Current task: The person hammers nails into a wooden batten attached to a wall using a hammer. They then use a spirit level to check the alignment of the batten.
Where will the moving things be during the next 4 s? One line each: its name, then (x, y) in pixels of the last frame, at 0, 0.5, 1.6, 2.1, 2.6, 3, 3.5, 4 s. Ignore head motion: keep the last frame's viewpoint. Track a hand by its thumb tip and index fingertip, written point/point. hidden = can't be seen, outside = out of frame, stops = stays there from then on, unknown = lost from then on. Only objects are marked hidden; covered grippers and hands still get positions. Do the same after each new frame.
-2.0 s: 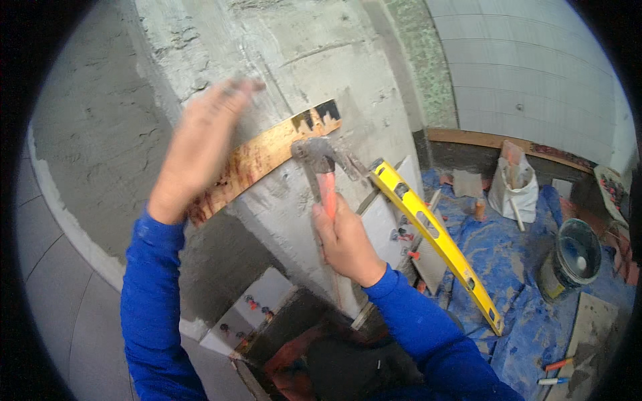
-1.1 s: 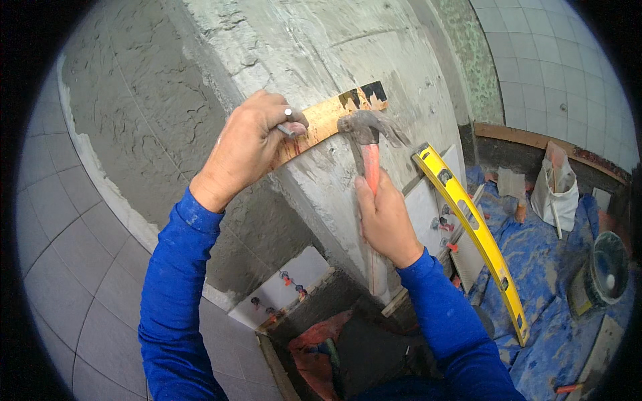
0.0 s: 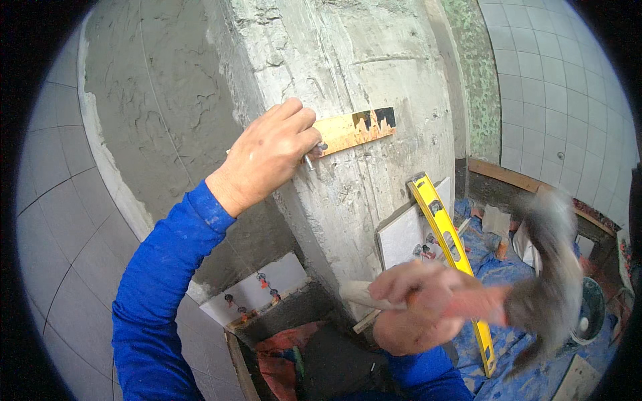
claw hammer with orange handle: (487, 303) (365, 206) (365, 205) (367, 179) (376, 183) (363, 281) (341, 340) (359, 337)
wooden batten with black-patched end: (323, 136) (321, 132) (327, 132) (322, 140) (312, 147) (310, 218) (313, 322) (327, 316)
steel nail: (308, 162) (306, 160) (305, 162) (313, 168) (259, 155) (303, 287) hidden hidden
left hand: (300, 148)/(307, 140) (298, 148)/(308, 140) (300, 148)/(304, 146) (304, 151)/(309, 140) (255, 156)/(249, 162) (306, 296)/(321, 290) (312, 328)/(321, 328) (324, 307)/(332, 312)
right hand: (390, 279)/(389, 261) (354, 243)/(359, 232) (355, 225)/(362, 224) (357, 199)/(365, 193) (353, 204)/(365, 199) (322, 298)/(334, 287) (333, 353)/(335, 337) (350, 342)/(354, 336)

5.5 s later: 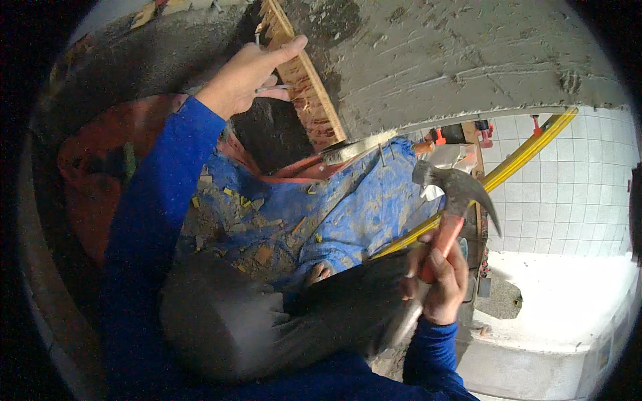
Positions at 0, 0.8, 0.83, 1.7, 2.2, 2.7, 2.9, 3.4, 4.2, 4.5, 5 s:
claw hammer with orange handle: (449, 223) (351, 245) (348, 247) (354, 228) (368, 198) (403, 220) (451, 227) (539, 159) (157, 110) (215, 41) (271, 11)
wooden batten with black-patched end: (304, 80) (309, 77) (309, 77) (313, 80) (305, 79) (301, 75) (301, 87) (293, 64) (299, 67) (294, 70) (307, 82)
steel nail: (258, 38) (261, 36) (260, 35) (266, 32) (260, 37) (273, 36) (286, 33) hidden hidden hidden (288, 170)
steel nail: (273, 88) (284, 85) (284, 85) (286, 84) (276, 89) hidden hidden hidden hidden hidden hidden
left hand: (303, 37)/(298, 50) (315, 37)/(295, 44) (313, 36)/(293, 45) (317, 40)/(291, 43) (313, 44)/(296, 53) (307, 56)/(282, 60) (302, 52)/(277, 54) (314, 79)/(298, 80) (337, 73)/(321, 75) (331, 73)/(309, 74) (301, 149)/(302, 147)
right hand: (436, 251)/(421, 238) (373, 277)/(372, 239) (368, 279)/(368, 240) (361, 266)/(367, 228) (364, 239)/(358, 198) (447, 257)/(408, 224) (489, 257)/(453, 226) (564, 243)/(541, 158) (196, 78)/(195, 79) (246, 4)/(200, 62) outside/(261, 18)

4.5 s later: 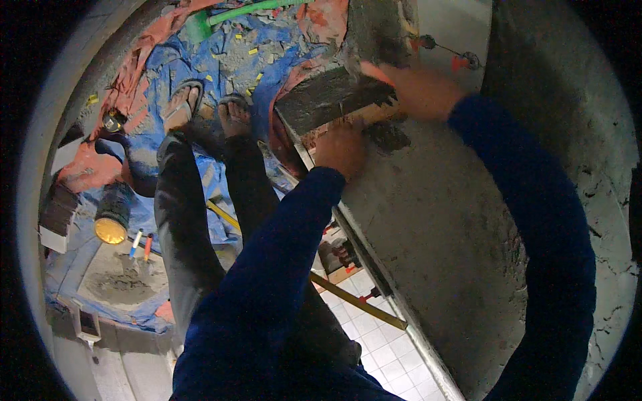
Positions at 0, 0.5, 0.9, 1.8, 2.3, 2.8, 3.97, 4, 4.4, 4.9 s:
claw hammer with orange handle: (375, 72) (396, 101) (402, 103) (402, 107) (415, 99) (402, 105) (399, 107) (397, 107) (400, 105) (393, 105)
wooden batten with black-patched end: (356, 117) (348, 126) (347, 128) (356, 125) stops
steel nail: hidden (285, 121) (290, 133) (304, 127) (313, 125) hidden hidden hidden hidden hidden
left hand: (356, 140)/(355, 127) (302, 127)/(301, 128) (311, 150)/(306, 142) (325, 150)/(313, 136) (327, 153)/(317, 129) (317, 136)/(315, 132) (328, 149)/(324, 135) (328, 149)/(323, 136) (328, 146)/(324, 133) (332, 146)/(324, 135)
right hand: (399, 88)/(362, 64) (418, 125)/(391, 96) (427, 126)/(415, 108) (424, 137)/(406, 115) (442, 131)/(424, 108) (427, 131)/(399, 99) (422, 131)/(400, 104) (421, 131)/(397, 103) (428, 133)/(401, 100) (418, 136)/(393, 105)

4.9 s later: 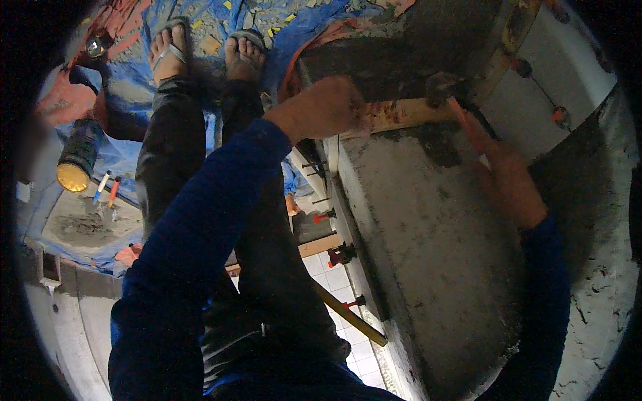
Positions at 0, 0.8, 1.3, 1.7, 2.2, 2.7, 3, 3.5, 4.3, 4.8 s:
claw hammer with orange handle: (461, 116) (455, 126) (487, 90) (471, 121) (467, 125) (475, 105) (529, 33) (574, 38) (516, 64) (453, 109)
wooden batten with black-patched end: (397, 113) (405, 115) (416, 115) (406, 116) (401, 115) (406, 115) stops
left hand: (363, 130)/(355, 113) (374, 128)/(373, 115) (368, 130)/(374, 118) (368, 123)/(362, 116) (365, 132)/(359, 116) (368, 125)/(362, 111) (368, 126)/(364, 115) (366, 129)/(363, 122) (365, 128)/(359, 119) (367, 123)/(359, 114)
right hand: (474, 163)/(464, 117) (471, 181)/(466, 141) (497, 151)/(498, 119) (481, 167)/(473, 122) (482, 175)/(472, 128) (484, 160)/(488, 111) (522, 117)/(533, 80) (548, 109)/(549, 76) (525, 127)/(526, 107) (467, 160)/(469, 121)

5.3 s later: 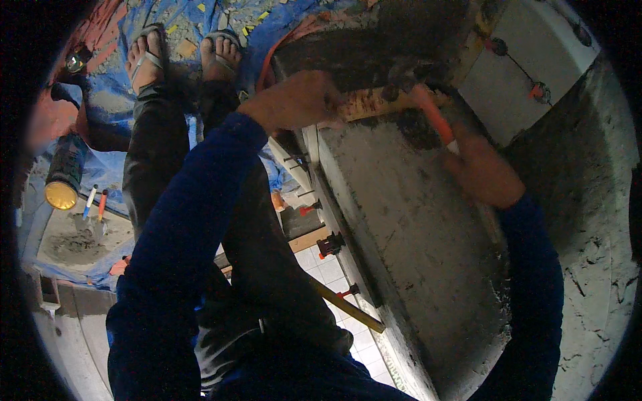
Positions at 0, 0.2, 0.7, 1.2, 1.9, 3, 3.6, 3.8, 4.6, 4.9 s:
claw hammer with orange handle: (429, 110) (435, 103) (428, 83) (435, 86) (524, 11) (485, 114) (439, 110) stops
wooden batten with black-patched end: (372, 102) (372, 102) (383, 100) (382, 100) (386, 103) (379, 101) stops
left hand: (342, 118)/(336, 107) (333, 112)/(327, 106) (328, 112)/(331, 107) (331, 116)/(328, 110) (334, 119)/(334, 110) (329, 114)/(329, 109) (341, 124)/(331, 102) (346, 120)/(341, 97) stops
right hand: (444, 157)/(447, 127) (449, 149)/(453, 115) (452, 129)/(460, 96) (454, 133)/(462, 94) (514, 88)/(522, 64) (497, 170)/(502, 145) (443, 151)/(444, 109) (450, 154)/(455, 126) (454, 156)/(461, 135) (456, 153)/(460, 128)

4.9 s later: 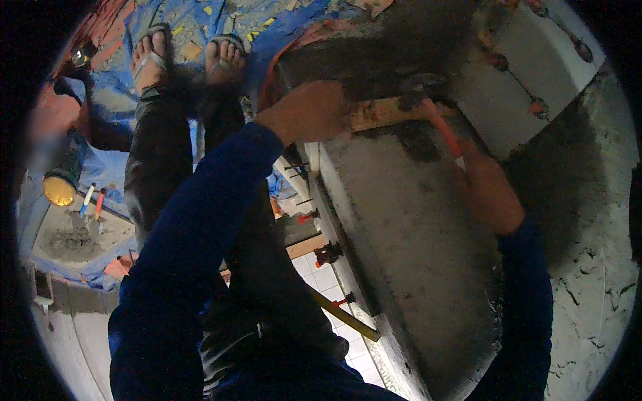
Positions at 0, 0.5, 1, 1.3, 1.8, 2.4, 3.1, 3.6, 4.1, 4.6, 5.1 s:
claw hammer with orange handle: (438, 122) (430, 126) (435, 117) (454, 96) (403, 102) (507, 90) (468, 104) (457, 108) (455, 109) (453, 109) (446, 95)
wooden batten with black-patched end: (379, 112) (381, 114) (381, 104) (367, 79) (316, 41) (351, 81) (388, 112) stops
left hand: (344, 128)/(340, 109) (341, 126)/(329, 107) (353, 120)/(342, 101) (335, 96)/(333, 80) (272, 50)/(289, 61) (317, 89)/(317, 103) (358, 130)/(341, 112) (353, 131)/(341, 110) (351, 134)/(340, 110) (355, 132)/(352, 104) (357, 138)/(342, 116)
right hand: (454, 166)/(459, 141) (441, 171)/(447, 147) (445, 153)/(451, 124) (460, 144)/(466, 123) (424, 146)/(428, 126) (503, 139)/(512, 128) (471, 152)/(482, 133) (466, 156)/(477, 140) (465, 155)/(475, 141) (466, 160)/(472, 136) (466, 169)/(469, 113)

